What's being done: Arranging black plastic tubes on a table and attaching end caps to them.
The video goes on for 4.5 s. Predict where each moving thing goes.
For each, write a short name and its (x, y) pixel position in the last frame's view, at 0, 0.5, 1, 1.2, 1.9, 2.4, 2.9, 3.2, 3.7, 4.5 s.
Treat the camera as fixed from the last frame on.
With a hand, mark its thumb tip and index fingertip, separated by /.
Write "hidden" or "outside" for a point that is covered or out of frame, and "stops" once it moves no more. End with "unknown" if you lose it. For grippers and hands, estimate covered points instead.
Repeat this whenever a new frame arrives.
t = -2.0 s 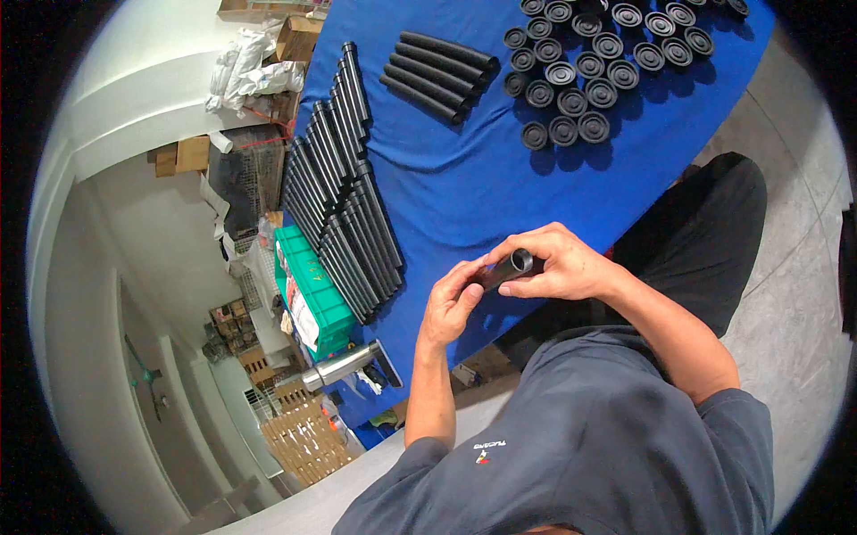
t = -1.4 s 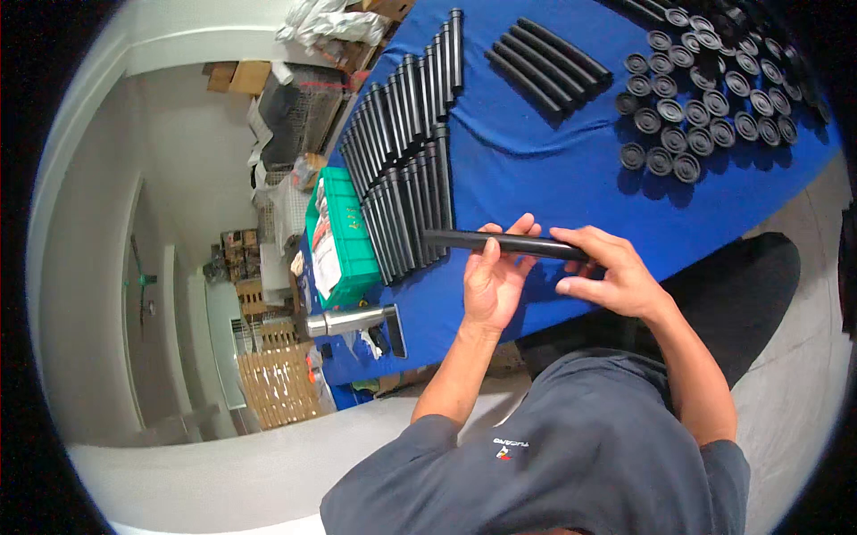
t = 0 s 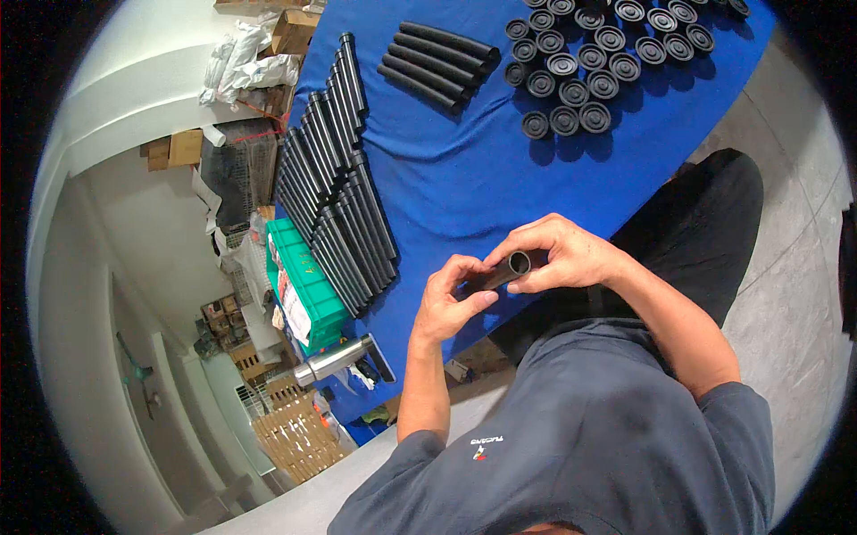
black plastic tube: (498, 274) (497, 270) (483, 239) (478, 200) (445, 188) (451, 182) (466, 185) (469, 183) (472, 185) (471, 194)
black round end cap: hidden hidden hidden hidden hidden outside (565, 191) (568, 186) (561, 181) (554, 194)
left hand: (495, 296)/(483, 267) (487, 287)/(487, 263) (469, 255)/(454, 242) (468, 235)/(483, 227) (460, 188)/(459, 166) (484, 182)/(466, 157) (493, 194)/(481, 170) (495, 191)/(485, 174) (503, 185)/(493, 175) (499, 192)/(490, 183)
right hand: (513, 291)/(490, 265) (508, 290)/(492, 262) (503, 253)/(502, 224) (506, 232)/(502, 198) outside (592, 14)/outside (562, 206)/(561, 171) (563, 207)/(560, 169) (557, 199)/(553, 164) (544, 214)/(537, 175)

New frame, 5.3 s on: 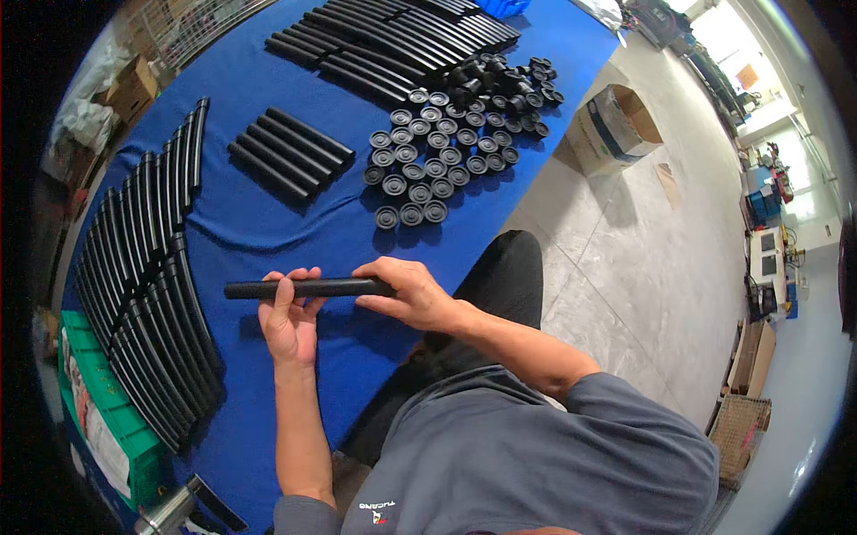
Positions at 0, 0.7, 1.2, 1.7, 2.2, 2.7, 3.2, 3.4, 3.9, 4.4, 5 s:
black round end cap: (384, 286) (387, 289) (383, 303) (379, 302) (385, 298) (384, 294) (378, 297) (387, 300) (381, 298) (384, 295) (387, 294)
left hand: (281, 282)/(280, 274) (288, 286)/(286, 279) (318, 298)/(312, 284) (315, 297)/(312, 280) (297, 291)/(292, 281) (293, 289)/(292, 280) (312, 296)/(303, 278) stops
right hand: (361, 304)/(356, 274) (367, 305)/(362, 278) (366, 319)/(359, 287) (362, 316)/(353, 286) (370, 312)/(362, 283) (366, 309)/(359, 280) (365, 309)/(358, 281) (370, 317)/(359, 283) (366, 311)/(354, 282) (364, 319)/(361, 300) (368, 309)/(368, 287)

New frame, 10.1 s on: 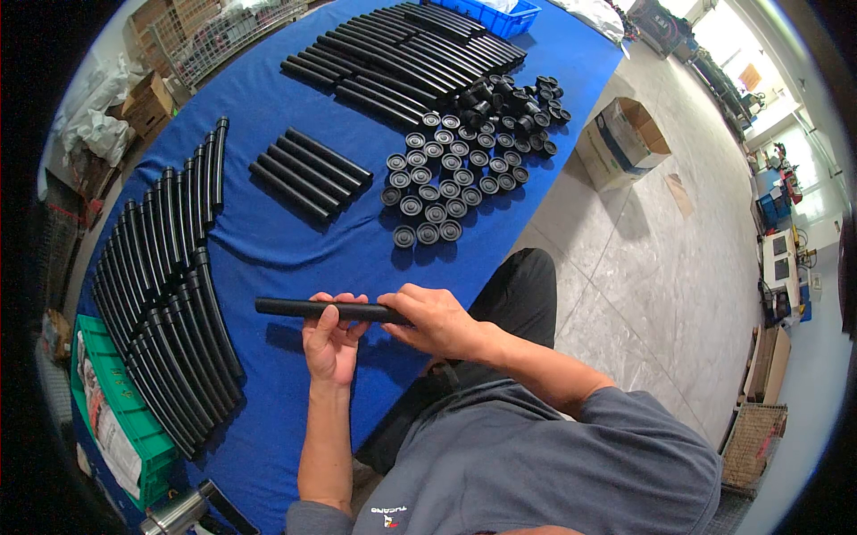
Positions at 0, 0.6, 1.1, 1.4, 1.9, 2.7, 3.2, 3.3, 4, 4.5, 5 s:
black plastic tube: (333, 310) (332, 312) (336, 314) (335, 312) (336, 314) (329, 312) (356, 295) (359, 311) (356, 333) (333, 337) (178, 201)
black round end cap: (402, 316) (398, 319) (410, 316) (409, 315) (410, 315) (398, 316) (438, 295) (436, 303) (417, 297) (380, 294) (186, 154)
left hand: (330, 309)/(326, 297) (330, 313)/(324, 297) (334, 313)/(331, 298) (334, 314)/(328, 297) (332, 316)/(331, 297) (333, 313)/(328, 297) (366, 314)/(365, 315) (370, 325)/(350, 316) (367, 340)/(354, 322) (320, 358)/(306, 342) (185, 211)/(172, 211)
right hand: (389, 329)/(382, 301) (386, 331)/(380, 305) (391, 335)/(378, 302) (392, 337)/(384, 305) (393, 330)/(387, 301) (389, 331)/(383, 302) (411, 311)/(405, 296) (414, 317)/(408, 304) (406, 320)/(394, 300) (376, 327)/(358, 281) (385, 318)/(372, 298)

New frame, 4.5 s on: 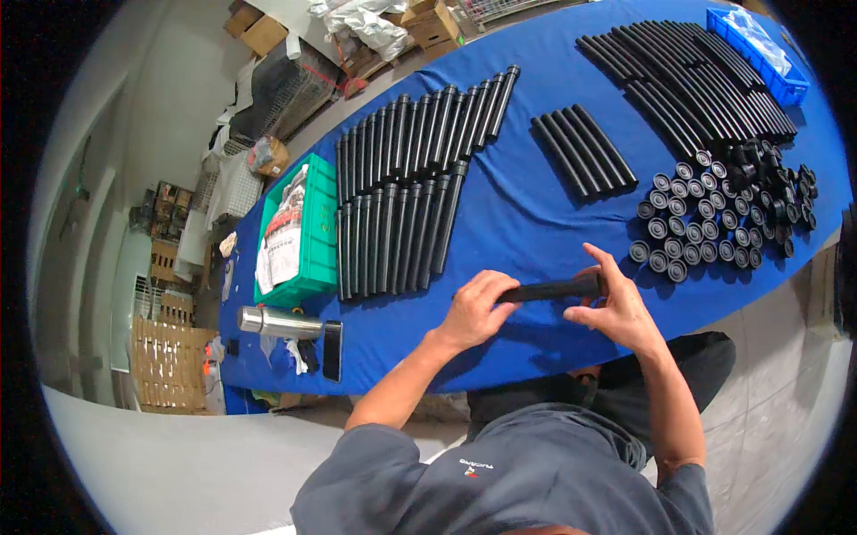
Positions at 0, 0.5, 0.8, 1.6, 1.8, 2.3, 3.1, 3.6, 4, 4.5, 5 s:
black plastic tube: (536, 292) (457, 113) (459, 110) (454, 120) stops
black round end cap: (595, 285) (475, 81) (468, 81) stops
black plastic tube: (561, 156) (561, 156) (561, 156) (561, 156) (561, 156) (561, 156) (533, 202) (539, 278) (540, 279) (537, 279) (536, 293)
black round end cap: (639, 251) (639, 251) (639, 251) (639, 251) (639, 251) (639, 251) (639, 251) (639, 251) (592, 233) stops
left hand: (513, 301)/(512, 281) (461, 125)/(447, 119) (458, 115)/(448, 116) (441, 83)/(408, 60) (431, 37)/(383, 18) (580, 133)/(563, 93) (540, 200)/(535, 185) (551, 280)/(545, 264) (555, 280)/(548, 266) (550, 273)/(544, 263) (536, 294)/(525, 270)
right hand: (574, 307)/(584, 263) (584, 307)/(586, 285) (586, 311)/(587, 293) (585, 306)/(587, 292) (584, 303)/(586, 289) (583, 296)/(586, 283) (583, 298)/(588, 286) (636, 263)/(648, 234) (596, 250)/(602, 231) (596, 293)/(597, 255) (563, 317)/(566, 285)

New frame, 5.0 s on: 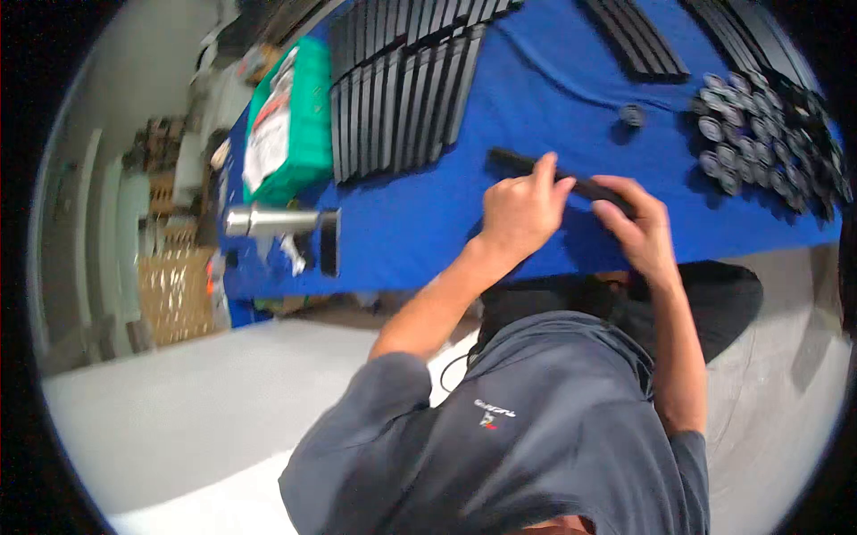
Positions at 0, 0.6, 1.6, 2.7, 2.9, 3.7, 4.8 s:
black plastic tube: (565, 179) (575, 187) (553, 192) (530, 207) (530, 207) (558, 204) (516, 257)
left hand: (564, 182)/(551, 153) (557, 197)/(572, 158) (641, 390)/(659, 371) (600, 366)/(617, 344) (506, 319)/(526, 294) (532, 203)/(545, 175) (475, 282)/(484, 256)
right hand: (594, 211)/(600, 175) (604, 211)/(609, 191) (598, 217)/(612, 202) (389, 358)/(377, 305) (484, 384)/(447, 318) (623, 245)/(629, 195) (554, 270)/(554, 240)

